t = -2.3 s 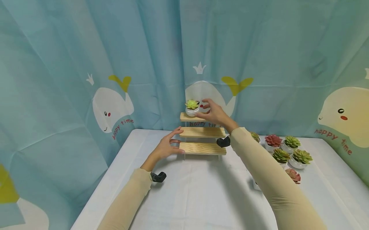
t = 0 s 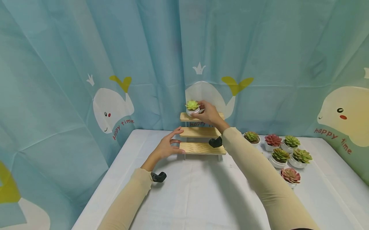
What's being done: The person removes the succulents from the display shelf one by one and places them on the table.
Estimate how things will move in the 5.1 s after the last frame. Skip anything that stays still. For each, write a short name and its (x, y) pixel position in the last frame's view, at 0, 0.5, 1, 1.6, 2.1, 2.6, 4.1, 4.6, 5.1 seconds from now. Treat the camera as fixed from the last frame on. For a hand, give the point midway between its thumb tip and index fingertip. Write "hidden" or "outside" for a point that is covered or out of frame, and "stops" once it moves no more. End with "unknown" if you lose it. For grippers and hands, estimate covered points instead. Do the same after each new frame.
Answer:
light green succulent in round white pot: (193, 109) (194, 109) (195, 108) (202, 109) (213, 113) (226, 120) (304, 152) (315, 164) (315, 174)
right hand: (193, 109) (195, 110) (196, 110) (203, 111) (214, 114) (228, 121) (307, 154) (318, 167) (320, 176)

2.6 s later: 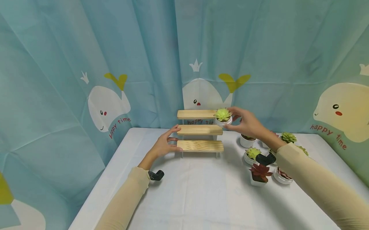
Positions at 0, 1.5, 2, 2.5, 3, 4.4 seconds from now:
light green succulent in round white pot: (223, 118) (300, 149) (311, 161) (311, 170) (309, 172) (310, 173)
right hand: (225, 118) (303, 150) (314, 163) (315, 172) (313, 173) (317, 168)

